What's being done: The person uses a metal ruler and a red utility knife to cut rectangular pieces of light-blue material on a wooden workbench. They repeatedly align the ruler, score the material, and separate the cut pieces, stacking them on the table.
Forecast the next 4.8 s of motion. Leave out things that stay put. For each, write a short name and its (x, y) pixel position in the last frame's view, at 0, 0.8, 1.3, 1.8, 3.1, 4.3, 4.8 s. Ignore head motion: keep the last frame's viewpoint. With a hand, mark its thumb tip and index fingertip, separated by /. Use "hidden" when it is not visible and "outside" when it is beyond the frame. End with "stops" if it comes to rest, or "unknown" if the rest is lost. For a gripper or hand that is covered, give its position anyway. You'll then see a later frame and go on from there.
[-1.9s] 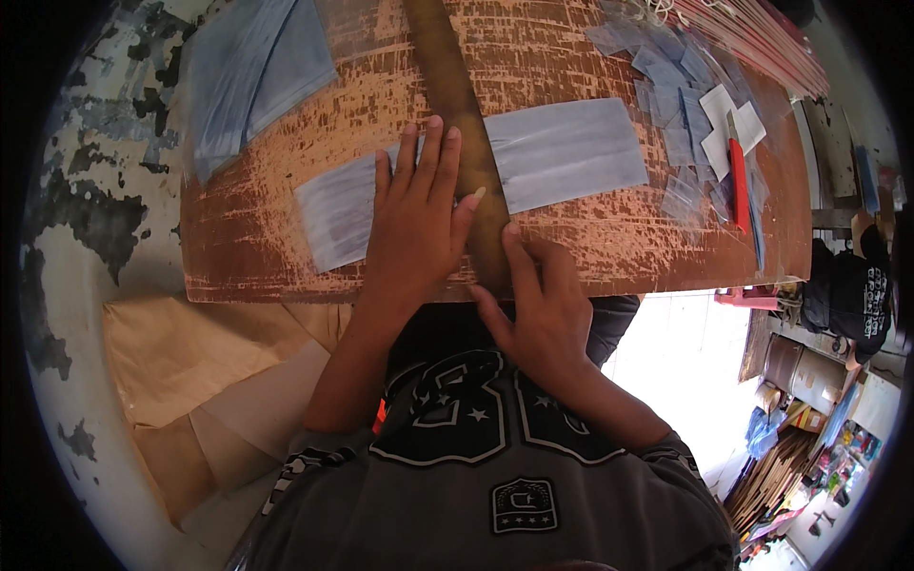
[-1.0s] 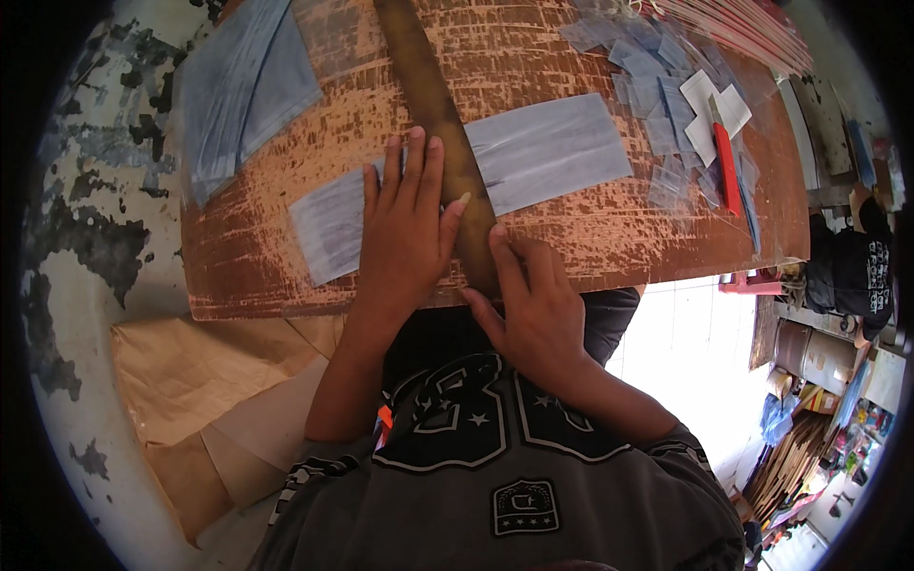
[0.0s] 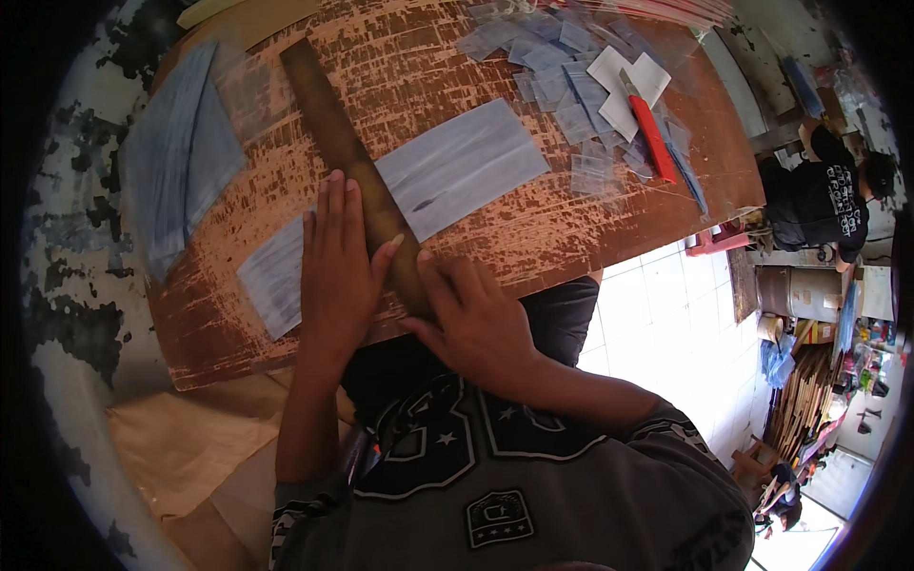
right hand: (413, 323)/(425, 254) (492, 226)/(477, 184) (492, 222)/(479, 193) (510, 189)/(519, 151) (527, 152)/(533, 129) stops

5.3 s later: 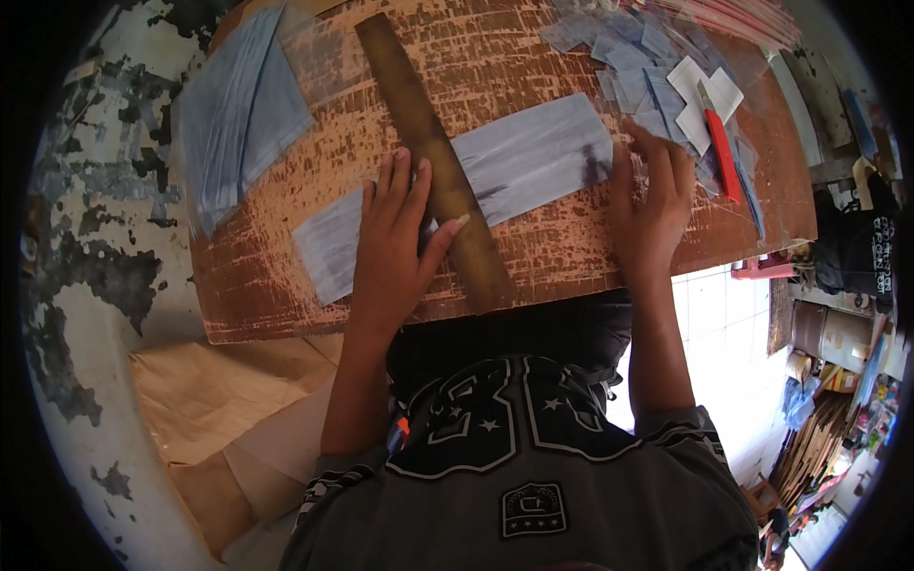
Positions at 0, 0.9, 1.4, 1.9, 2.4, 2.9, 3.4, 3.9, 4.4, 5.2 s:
right hand: (607, 159)/(620, 134) (466, 313)/(483, 255) (468, 312)/(487, 255) (469, 313)/(484, 257) (477, 308)/(487, 257) stops

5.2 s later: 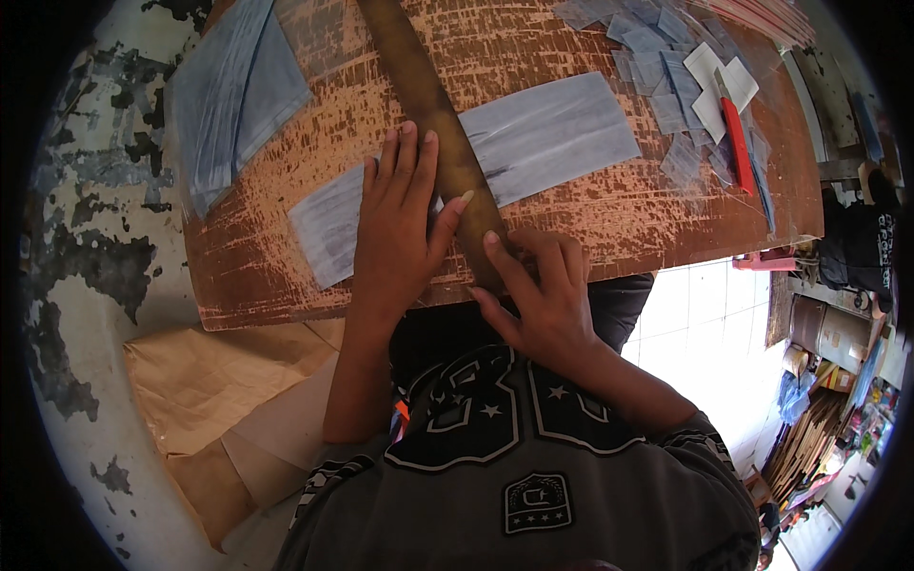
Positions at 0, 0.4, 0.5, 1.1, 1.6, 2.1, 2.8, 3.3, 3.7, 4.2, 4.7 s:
red utility knife: (735, 130) (735, 130) (735, 130) (735, 130) (735, 130) (734, 129) (758, 141) (556, 173) (496, 172) (497, 184) (539, 286)

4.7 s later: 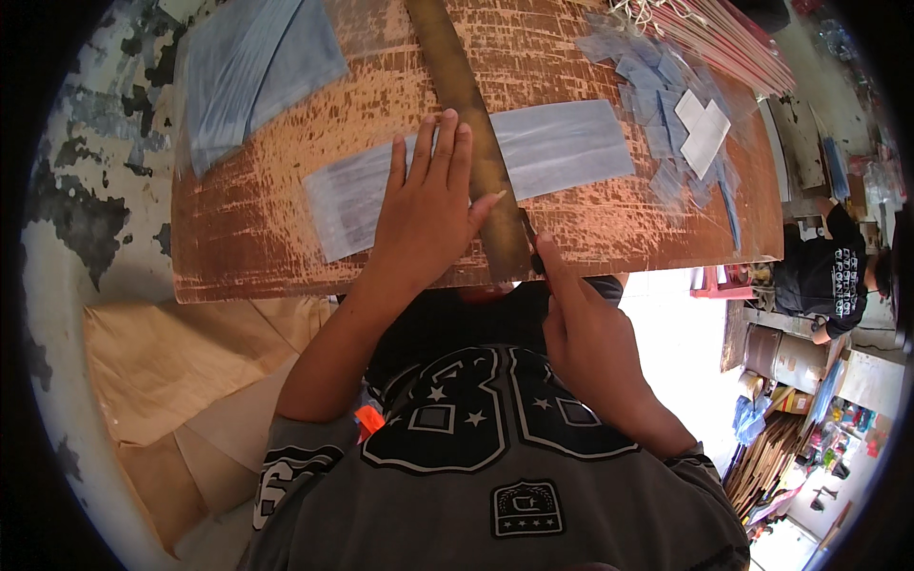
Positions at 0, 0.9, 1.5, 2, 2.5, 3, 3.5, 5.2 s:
red utility knife: (548, 274) (517, 173) (560, 279) (617, 205) (611, 207) (618, 213) (612, 208) (598, 201)
right hand: (559, 311)/(551, 238) (525, 193)/(517, 140) (568, 300)/(561, 227) (606, 232)/(623, 170) (595, 235)/(615, 177) (599, 241)/(621, 187) (591, 241)/(613, 183) (575, 229)/(600, 177)

